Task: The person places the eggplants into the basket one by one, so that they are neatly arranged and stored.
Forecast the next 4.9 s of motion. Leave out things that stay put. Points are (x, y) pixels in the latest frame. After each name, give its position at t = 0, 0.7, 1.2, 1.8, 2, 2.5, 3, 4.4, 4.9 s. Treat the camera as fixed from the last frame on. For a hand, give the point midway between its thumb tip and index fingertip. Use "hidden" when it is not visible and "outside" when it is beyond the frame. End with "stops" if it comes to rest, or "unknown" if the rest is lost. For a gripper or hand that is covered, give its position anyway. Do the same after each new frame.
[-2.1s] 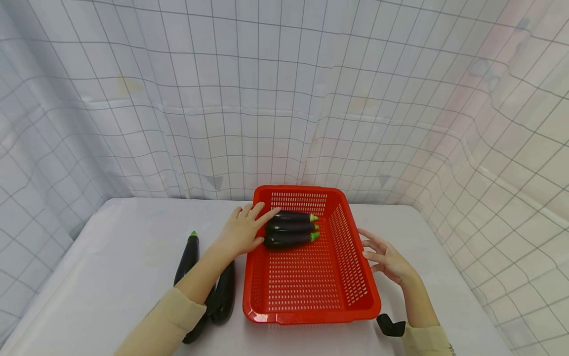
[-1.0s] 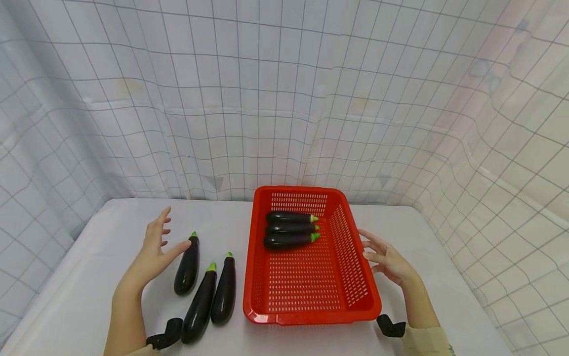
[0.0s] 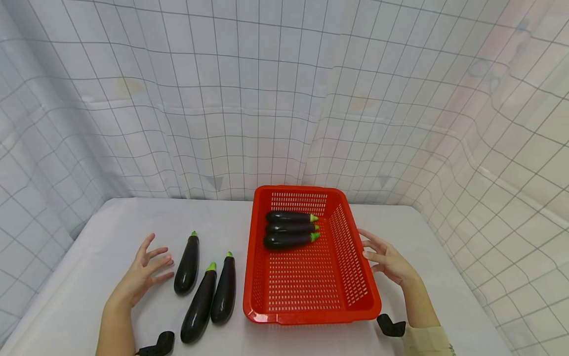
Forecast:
dark purple eggplant with green stem: (187, 265) (189, 265) (191, 265) (190, 264) (188, 263) (186, 257) (188, 245) (248, 210) (288, 220)
left hand: (152, 243) (167, 246) (177, 250) (178, 251) (177, 251) (174, 247) (177, 234) (242, 207) (279, 224)

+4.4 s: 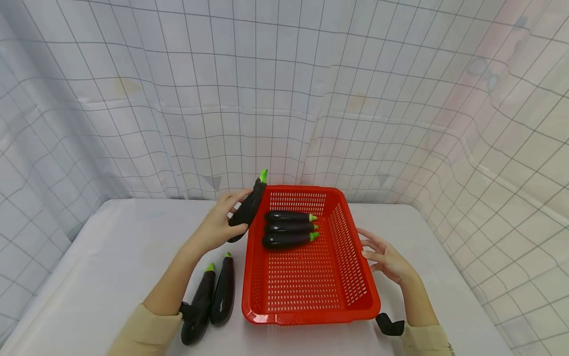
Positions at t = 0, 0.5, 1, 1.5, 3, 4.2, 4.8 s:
dark purple eggplant with green stem: (246, 210) (286, 220) (297, 238) (297, 251) (291, 255) stops
left hand: (241, 207) (277, 224) (294, 244) (293, 257) (284, 260) (276, 237) (242, 224)

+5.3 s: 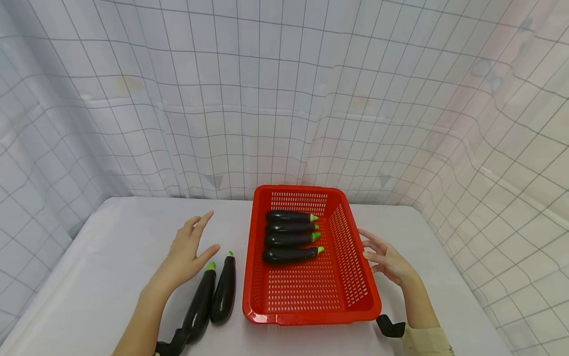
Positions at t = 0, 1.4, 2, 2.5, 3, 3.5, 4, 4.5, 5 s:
dark purple eggplant with green stem: (199, 306) (199, 306) (199, 306) (199, 306) (198, 306) (195, 302) (198, 290) (204, 271) (214, 250)
left hand: (208, 229) (177, 272) (184, 285) (187, 288) (189, 290) (187, 287) (187, 278) (193, 261) (202, 242)

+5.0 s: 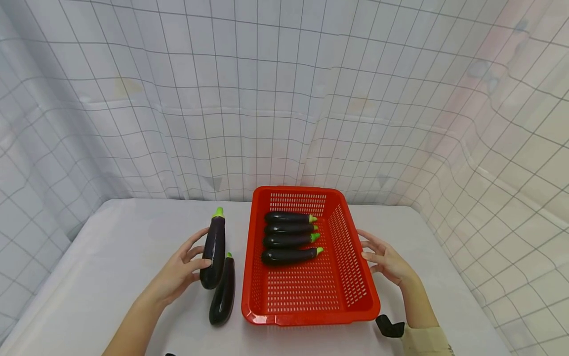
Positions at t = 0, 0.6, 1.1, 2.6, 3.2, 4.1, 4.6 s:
dark purple eggplant with green stem: (213, 251) (231, 226) (250, 218) (296, 266) (295, 269) stops
left hand: (202, 243) (221, 223) (242, 217) (295, 271) (292, 277) (286, 282) (287, 280)

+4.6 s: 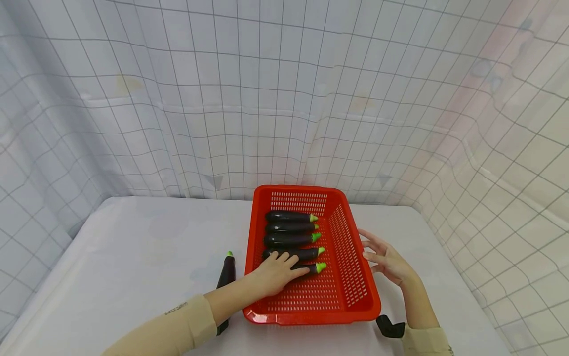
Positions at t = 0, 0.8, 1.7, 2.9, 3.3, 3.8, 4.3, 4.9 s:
dark purple eggplant with green stem: (225, 290) (225, 290) (225, 290) (225, 290) (225, 290) (224, 289) (225, 284) (221, 264)
left hand: (288, 280) (273, 246) (215, 252) (211, 277) (213, 279) (214, 280) (213, 277) (209, 258)

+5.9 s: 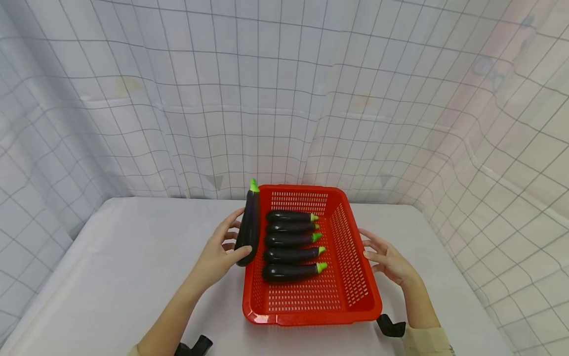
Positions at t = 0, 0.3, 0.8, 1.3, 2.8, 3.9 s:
dark purple eggplant with green stem: (248, 226) (269, 229) (293, 249) (300, 273) (294, 294) (296, 294)
left hand: (239, 229) (261, 233) (287, 257) (293, 278) (288, 303) (288, 296)

